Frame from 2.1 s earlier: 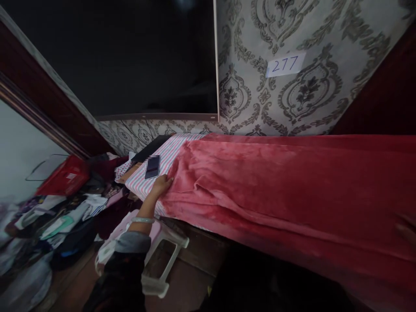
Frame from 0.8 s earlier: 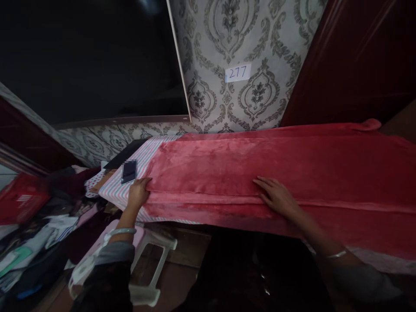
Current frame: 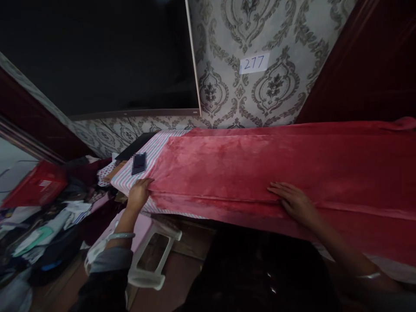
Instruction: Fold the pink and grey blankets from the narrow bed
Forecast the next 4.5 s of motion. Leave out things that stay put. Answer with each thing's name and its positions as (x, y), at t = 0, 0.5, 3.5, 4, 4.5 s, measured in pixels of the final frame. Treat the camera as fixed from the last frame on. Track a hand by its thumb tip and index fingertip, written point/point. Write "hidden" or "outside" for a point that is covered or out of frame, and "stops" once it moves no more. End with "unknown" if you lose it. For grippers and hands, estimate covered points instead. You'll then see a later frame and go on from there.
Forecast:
pink fleece blanket: (280, 171) (280, 170) (258, 166) (262, 166) (263, 164)
right hand: (281, 197)/(265, 189) (309, 182)/(302, 173) (352, 201)/(339, 193) (354, 198)/(341, 196) (403, 200)/(386, 189)

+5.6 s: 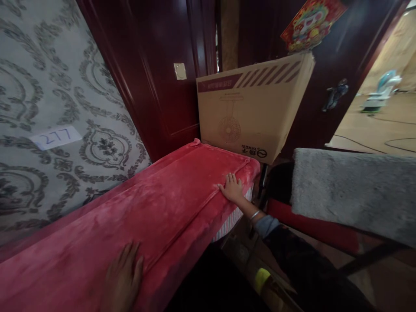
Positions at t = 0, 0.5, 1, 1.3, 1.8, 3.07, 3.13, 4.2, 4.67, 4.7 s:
pink fleece blanket: (153, 212) (155, 207) (159, 202) (164, 195) (168, 194) (150, 216) (150, 218) (155, 231) (151, 232) (152, 230)
right hand: (219, 184)/(226, 176) (222, 176)/(228, 168) (235, 158)/(240, 152) (232, 163)/(237, 158) (232, 163)/(238, 158) (225, 163)/(229, 157) (214, 170)/(215, 162) unknown

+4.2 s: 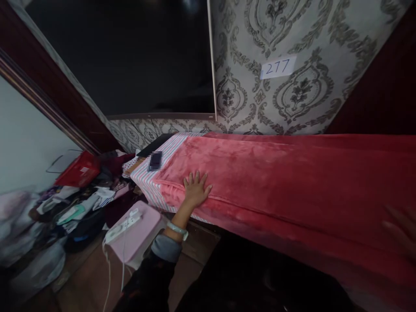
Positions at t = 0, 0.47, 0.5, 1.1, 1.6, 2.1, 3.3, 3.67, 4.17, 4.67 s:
pink fleece blanket: (296, 186) (288, 182) (289, 182) (292, 183) (286, 179) (284, 179) (279, 177) (278, 177) (281, 172) (286, 174)
left hand: (210, 186)/(206, 174) (181, 172)/(176, 164) (180, 173)/(175, 165) (186, 172)/(183, 163) (193, 159)/(189, 152) (195, 153)/(191, 148) (200, 143)/(197, 139) (199, 143)/(199, 140) (253, 192)/(263, 180) (257, 201)/(263, 187)

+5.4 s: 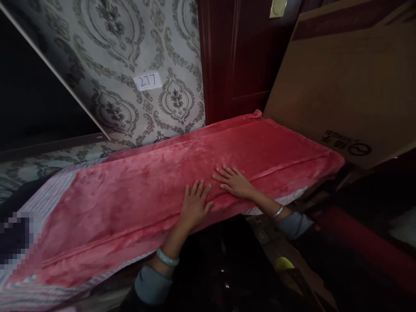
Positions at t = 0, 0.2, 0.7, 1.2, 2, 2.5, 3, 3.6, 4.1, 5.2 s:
pink fleece blanket: (192, 172) (193, 171) (191, 174) (194, 167) (198, 163) (203, 158) (201, 159) (193, 166) (204, 170) (198, 174)
left hand: (212, 201)/(211, 186) (211, 204)/(211, 188) (228, 188)/(227, 172) (231, 193)/(230, 178) (229, 191)/(228, 179) (225, 190)/(227, 179) (225, 192)/(227, 180) (232, 196)/(233, 181) (201, 196)/(201, 182) (130, 216)/(121, 207)
right hand: (219, 186)/(212, 177) (220, 193)/(213, 182) (237, 164)/(233, 155) (248, 173)/(256, 165) (267, 153)/(276, 147) (277, 147)/(291, 143) (294, 148)/(306, 144) (246, 169)/(244, 160) (251, 169)/(248, 161) (212, 207)/(205, 193)

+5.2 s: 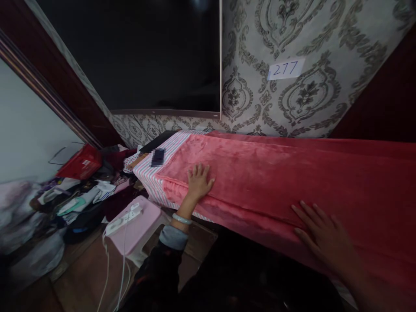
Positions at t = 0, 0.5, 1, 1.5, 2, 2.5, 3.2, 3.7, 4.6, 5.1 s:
pink fleece blanket: (299, 182) (285, 181) (285, 178) (292, 181) (292, 180) (295, 187) (293, 180) (290, 172) (288, 171) (284, 168)
left hand: (214, 179)/(209, 168) (197, 172)/(193, 164) (181, 173)/(174, 167) (185, 166)/(179, 161) (191, 160)/(186, 153) (205, 164)/(201, 156) (256, 199)/(257, 183) (270, 213)/(277, 199) (269, 209)/(276, 197) (267, 206)/(274, 196)
right hand: (297, 228)/(291, 207) (301, 234)/(295, 209) (298, 232)/(296, 207) (297, 230)/(289, 208) (293, 228)/(289, 206) (291, 222)/(289, 203) (288, 216)/(288, 196) (286, 218)/(281, 202) (376, 226)/(362, 212) (385, 228)/(396, 220)

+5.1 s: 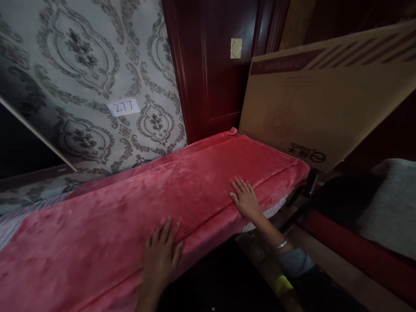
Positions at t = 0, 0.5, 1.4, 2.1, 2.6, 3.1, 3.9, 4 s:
pink fleece blanket: (172, 192) (176, 199) (183, 202) (183, 200) (188, 199) (183, 202) (190, 196) (190, 194)
left hand: (177, 241)/(178, 223) (176, 248)/(180, 233) outside/(45, 310) outside outside (57, 229)/(61, 229) (132, 235)/(135, 231) (141, 235)/(141, 233)
right hand: (230, 192)/(231, 184) (201, 217)/(195, 204) (182, 249)/(171, 239) (183, 250)/(170, 241) (181, 250)/(170, 240) (179, 249)/(168, 238) (149, 185)/(148, 181) (145, 186)/(144, 178)

